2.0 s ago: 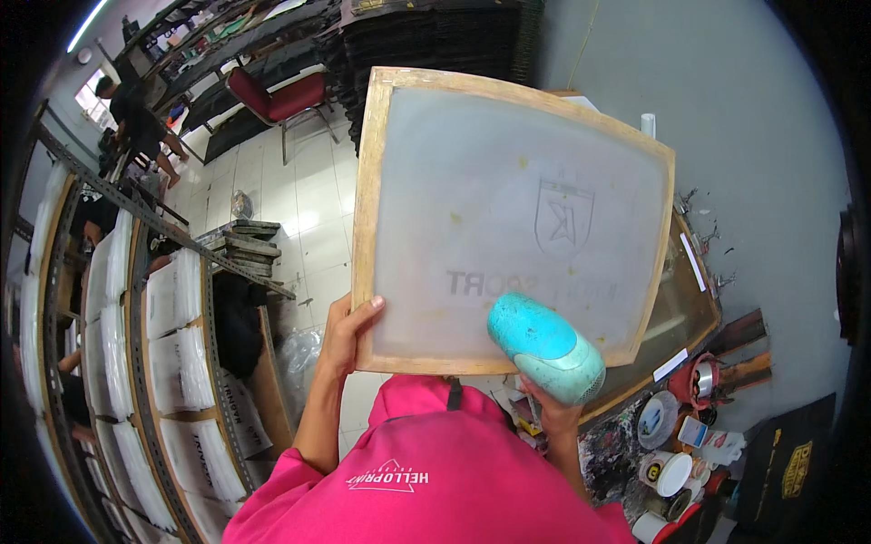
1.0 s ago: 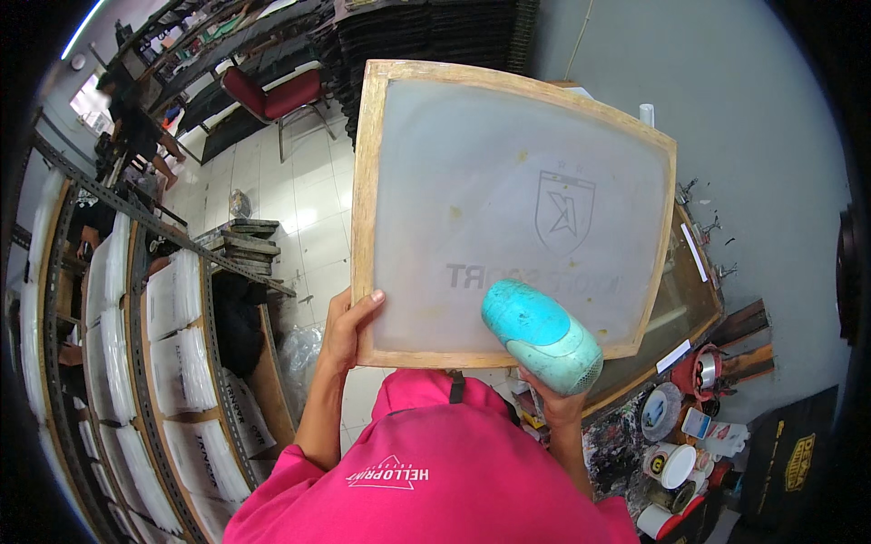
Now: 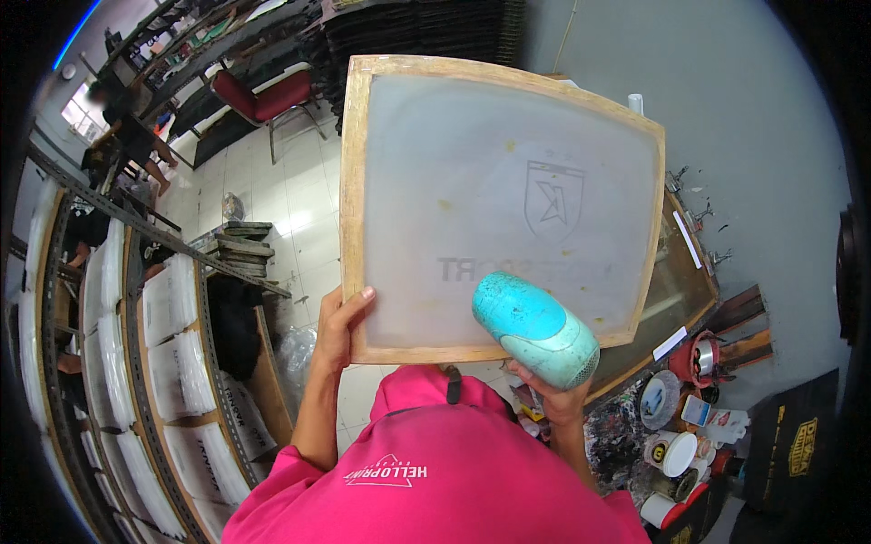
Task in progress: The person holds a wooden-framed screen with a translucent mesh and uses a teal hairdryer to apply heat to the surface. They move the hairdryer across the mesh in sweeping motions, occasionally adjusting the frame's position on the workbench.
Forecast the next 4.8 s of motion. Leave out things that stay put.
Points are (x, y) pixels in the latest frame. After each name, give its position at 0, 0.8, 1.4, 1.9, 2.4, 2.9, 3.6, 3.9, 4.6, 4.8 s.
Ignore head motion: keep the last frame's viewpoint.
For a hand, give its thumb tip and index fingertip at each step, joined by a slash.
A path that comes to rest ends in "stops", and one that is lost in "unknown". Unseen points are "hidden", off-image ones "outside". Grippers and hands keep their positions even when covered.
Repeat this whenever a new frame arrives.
wooden-framed mesh screen: (504, 208) (499, 221) stops
teal hairdryer: (538, 330) (582, 340) (646, 339) (651, 336) (652, 335) (652, 339) (650, 342) (648, 340) (646, 342) (646, 334)
left hand: (367, 290)/(375, 292) (360, 292)/(367, 296) (356, 286)/(362, 294) (355, 284)/(359, 294) (354, 285)/(360, 294) (356, 282)/(360, 293) (354, 288)/(360, 294) (352, 291)/(358, 299) (354, 289)/(363, 293) (354, 286)/(361, 292)
right hand: (514, 374)/(540, 331) (556, 371)/(578, 342) (629, 356)/(626, 346) (635, 351)/(632, 339) (638, 350)/(632, 335) (636, 348)/(637, 340) (629, 350)/(631, 341) (627, 347)/(627, 342) (629, 349)/(635, 338) (633, 345)/(640, 330)

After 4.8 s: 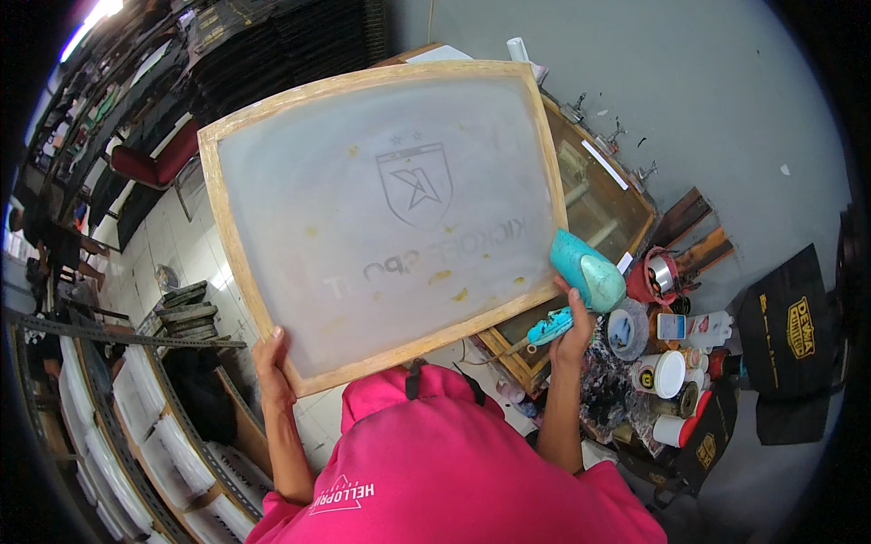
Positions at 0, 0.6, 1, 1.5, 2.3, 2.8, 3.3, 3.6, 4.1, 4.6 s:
wooden-framed mesh screen: (391, 215) (392, 218) (391, 221) (409, 227) (450, 209) (491, 166) (494, 176) (492, 175) (498, 194) (496, 192)
teal hairdryer: (587, 275) (577, 271) (577, 272) (587, 305) (604, 327) (609, 330) (600, 324) (597, 316) (628, 293) (617, 269)
left hand: (274, 327)/(285, 329) (277, 331)/(287, 329) (279, 331)/(290, 325) (280, 322)/(293, 325) (316, 263)/(332, 272) (391, 158)/(397, 181) (393, 154)/(400, 182) (388, 155)/(399, 177) (375, 156)/(370, 172) (378, 153)/(360, 165)
right hand: (575, 291)/(579, 271) (564, 290)/(570, 265) (564, 291)/(575, 269) (571, 325)/(572, 306) (588, 346)/(584, 330) (596, 337)/(594, 321) (579, 334)/(575, 326) (575, 320)/(575, 321) (605, 303)/(602, 310) (605, 293)/(610, 293)

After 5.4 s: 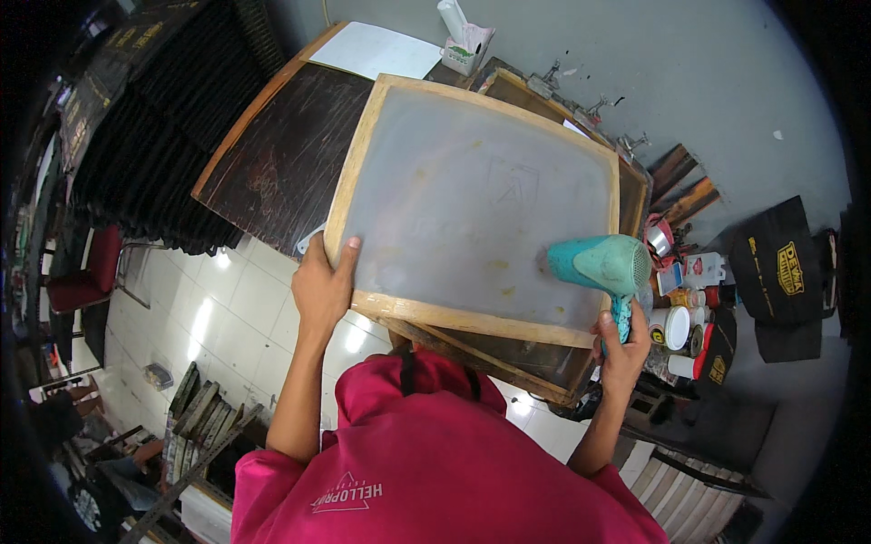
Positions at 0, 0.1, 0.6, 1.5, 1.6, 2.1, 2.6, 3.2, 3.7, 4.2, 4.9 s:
teal hairdryer: (603, 267) (610, 270) (615, 263) (586, 238) (583, 236) (561, 232) (535, 226) (513, 214) (509, 211) (503, 211) (499, 208)
right hand: (604, 315)/(614, 303) (603, 320)/(612, 310) (602, 323)/(611, 323) (583, 301)/(593, 312) (581, 300)/(591, 312) (560, 297)/(570, 310) (538, 293)/(550, 301) (521, 282)/(536, 293) (515, 277)/(532, 291) (511, 279)/(525, 289) (509, 278)/(524, 288)

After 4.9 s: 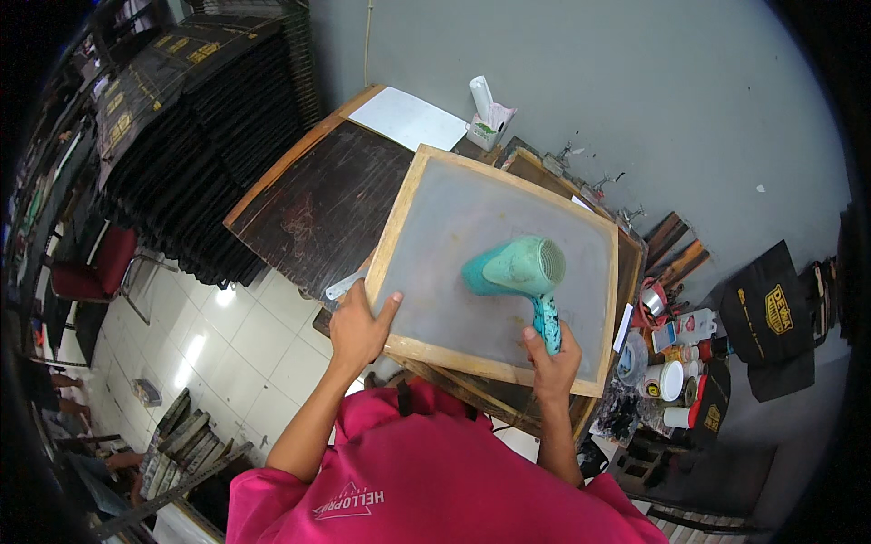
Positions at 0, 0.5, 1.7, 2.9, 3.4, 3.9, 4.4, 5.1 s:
teal hairdryer: (519, 271) (540, 287) (546, 293) (545, 292) (539, 292) (530, 281) (524, 280) (519, 280)
right hand: (525, 329)/(536, 340) (543, 342)/(551, 351) (545, 350)/(553, 360) (543, 350)/(551, 359) (537, 350)/(549, 358) (528, 340)/(539, 346) (522, 339)/(534, 339) (518, 337)/(529, 339)

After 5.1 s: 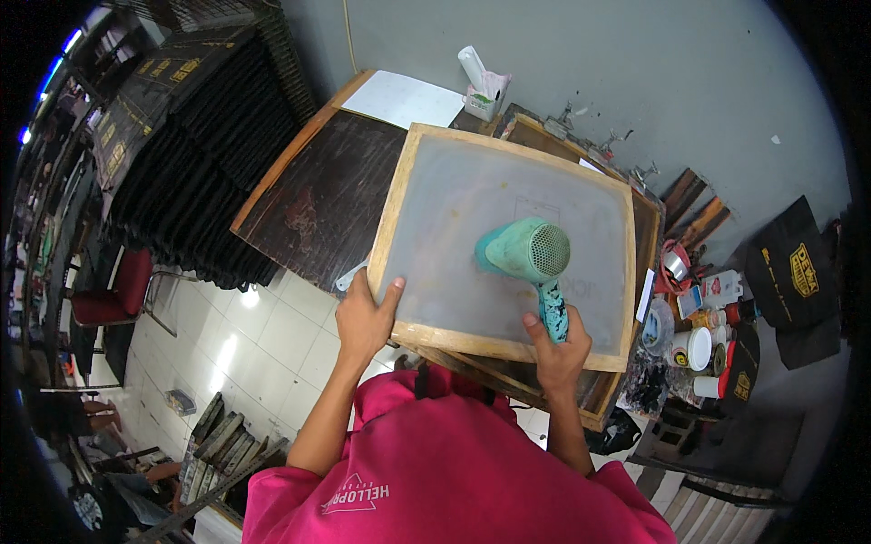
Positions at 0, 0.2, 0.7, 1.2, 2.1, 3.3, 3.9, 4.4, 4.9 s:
teal hairdryer: (527, 253) (526, 251) (528, 252) (527, 251) (503, 254) (496, 254) (503, 256) (511, 247) (529, 249)
right hand: (529, 314)/(542, 315) (531, 313)/(543, 314) (530, 314)/(545, 316) (531, 312)/(545, 314) (512, 315)/(527, 308) (508, 317)/(522, 307) (510, 318)/(529, 310) (520, 310)/(535, 312) (533, 314)/(547, 313)

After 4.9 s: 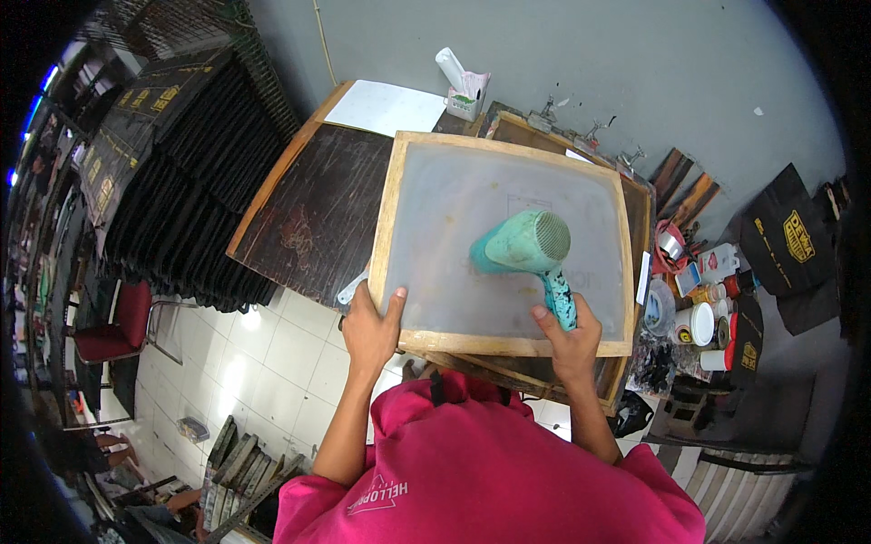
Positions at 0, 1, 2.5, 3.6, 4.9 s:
teal hairdryer: (525, 246) (519, 255) (640, 206) (607, 240) (614, 241)
left hand: (400, 290)/(374, 292) (400, 289)/(375, 292) (395, 342)/(378, 313) (393, 349)/(358, 312) (395, 344)/(364, 306)
right hand: (535, 310)/(549, 307) (529, 316)/(543, 314) (630, 240)/(635, 254) (594, 289)/(606, 286) (604, 289)/(612, 288)

